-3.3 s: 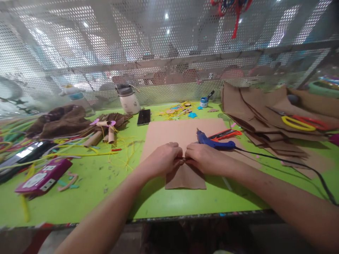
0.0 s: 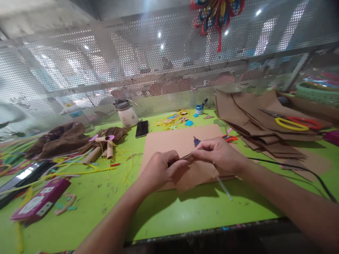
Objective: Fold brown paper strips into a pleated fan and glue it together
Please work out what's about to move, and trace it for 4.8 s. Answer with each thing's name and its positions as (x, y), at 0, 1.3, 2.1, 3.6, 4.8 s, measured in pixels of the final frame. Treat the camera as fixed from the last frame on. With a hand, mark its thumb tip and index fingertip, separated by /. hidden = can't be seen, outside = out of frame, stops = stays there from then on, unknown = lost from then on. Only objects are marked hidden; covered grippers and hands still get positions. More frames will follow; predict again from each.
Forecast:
pleated brown paper strip: (192, 171) (197, 167) (191, 188) (183, 183) (183, 184)
left hand: (187, 163)/(179, 170) (189, 177)/(196, 192) (185, 174)/(186, 173) (170, 174)/(173, 175) (171, 175)/(172, 176)
right hand: (194, 154)/(193, 159) (201, 181)/(196, 179) (189, 174)/(188, 177) (188, 170)/(189, 174) (193, 171)/(194, 173)

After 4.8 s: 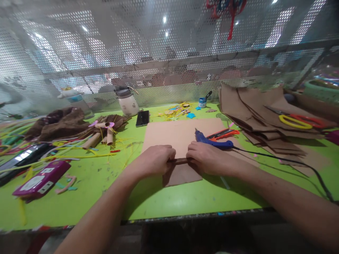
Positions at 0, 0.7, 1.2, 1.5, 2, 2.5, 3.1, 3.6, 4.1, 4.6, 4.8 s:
pleated brown paper strip: (182, 172) (181, 165) (182, 169) (184, 167) (187, 160) (190, 160) (191, 160) (209, 188) (188, 171) (184, 170) (182, 169)
left hand: (170, 163)/(171, 165) (183, 152)/(185, 161) (185, 155)/(185, 163) (186, 156)/(189, 159) (184, 157)/(186, 159) (184, 155)/(178, 162) (181, 154)/(179, 162) (194, 178)/(194, 188) (183, 147)/(184, 148) (180, 160)/(180, 161) (175, 160)/(175, 161)
right hand: (192, 160)/(193, 163) (190, 156)/(189, 156) (192, 154)/(187, 155) (191, 148)/(186, 143) (191, 149)/(194, 152) (193, 144)/(197, 150) (200, 134)/(193, 142) (211, 177)/(198, 175) (190, 162)/(188, 165) (182, 160)/(181, 160) (182, 160)/(181, 160)

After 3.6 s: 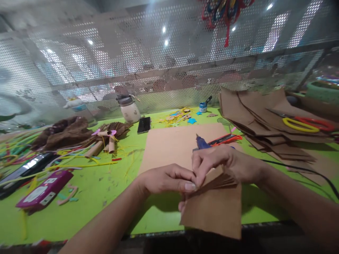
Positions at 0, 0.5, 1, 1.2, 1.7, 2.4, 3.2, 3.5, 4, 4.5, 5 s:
pleated brown paper strip: (212, 201) (190, 180) (186, 179) (185, 177) (183, 178) (183, 177) (183, 176) (183, 176) (184, 175) (183, 176) (186, 174)
left hand: (196, 190)/(196, 200) (184, 155)/(186, 156) (182, 168)/(182, 169) (177, 168)/(177, 169) (182, 169)/(180, 170) (172, 177)/(177, 172) (167, 177)/(176, 173) (174, 170)/(174, 172) (168, 175)/(173, 173) (171, 170)/(172, 171) (177, 167)/(175, 168)
right hand: (213, 189)/(200, 186) (192, 170)/(190, 173) (184, 168)/(183, 168) (184, 168)/(183, 168) (184, 168)/(186, 169) (193, 170)/(190, 172) (197, 172)/(190, 175) (193, 172)/(187, 172) (196, 172)/(188, 173) (195, 169)/(187, 166) (193, 164)/(191, 167)

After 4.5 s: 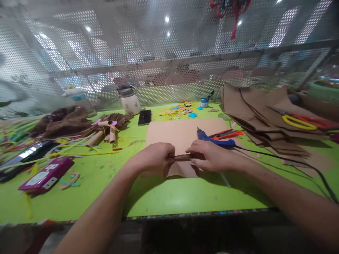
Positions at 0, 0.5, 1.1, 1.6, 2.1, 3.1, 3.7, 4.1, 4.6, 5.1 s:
pleated brown paper strip: (182, 166) (186, 164) (184, 166) (183, 166) (184, 165) (183, 163) (187, 156) (188, 151) (190, 149) (191, 149)
left hand: (171, 160)/(171, 161) (177, 157)/(175, 158) (180, 160)/(175, 163) (174, 166)/(174, 164) (173, 168)/(173, 164) (186, 151)/(180, 162) (187, 153)/(186, 157) (185, 152)/(187, 151) (188, 152)/(188, 153) (182, 152)/(181, 157)
right hand: (194, 160)/(187, 157) (193, 155)/(190, 158) (189, 159)/(190, 160) (192, 158)/(189, 161) (199, 160)/(189, 162) (190, 160)/(189, 156) (195, 154)/(186, 143) (194, 150)/(191, 150) (195, 149)/(195, 152) (198, 142)/(201, 148)

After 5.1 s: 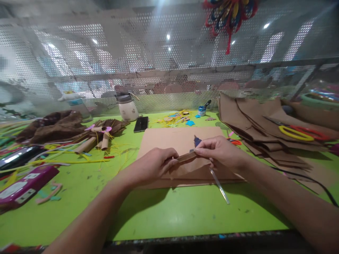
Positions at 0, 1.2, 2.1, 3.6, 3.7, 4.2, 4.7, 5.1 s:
pleated brown paper strip: (188, 159) (183, 176) (178, 179) (179, 178) (179, 179) (180, 178) (179, 179) (176, 172)
left hand: (177, 162)/(176, 168) (176, 149)/(178, 151) (177, 174)/(174, 175) (175, 179)/(171, 178) (172, 180)/(171, 177) (169, 179)/(169, 179) (165, 179)/(168, 180) (179, 160)/(171, 172)
right hand: (195, 151)/(198, 158) (188, 174)/(193, 178) (181, 172)/(181, 173) (192, 175)/(190, 179) (196, 175)/(191, 179) (205, 174)/(194, 179) (194, 175)/(194, 178) (192, 168)/(190, 170)

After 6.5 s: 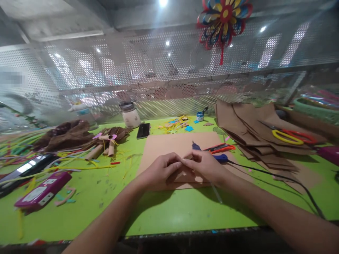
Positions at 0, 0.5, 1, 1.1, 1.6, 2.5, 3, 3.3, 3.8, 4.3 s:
pleated brown paper strip: (180, 168) (182, 175) (185, 170) (186, 169) (185, 161) (189, 159) (181, 164) (180, 174) (179, 176) (180, 179)
left hand: (182, 164)/(183, 168) (184, 169)/(185, 173) (183, 172)/(179, 178) (183, 171)/(177, 178) (181, 163)/(179, 171) (181, 168)/(185, 179) (169, 150)/(171, 150) (181, 171)/(182, 168) (177, 175)/(176, 175) (178, 177)/(177, 177)
right hand: (182, 162)/(182, 163) (185, 160)/(188, 167) (187, 157)/(191, 163) (187, 156)/(191, 162) (195, 143)/(194, 153) (188, 172)/(186, 168) (187, 168)/(187, 168) (185, 175)/(185, 176) (183, 174)/(183, 175) (180, 176)/(182, 176)

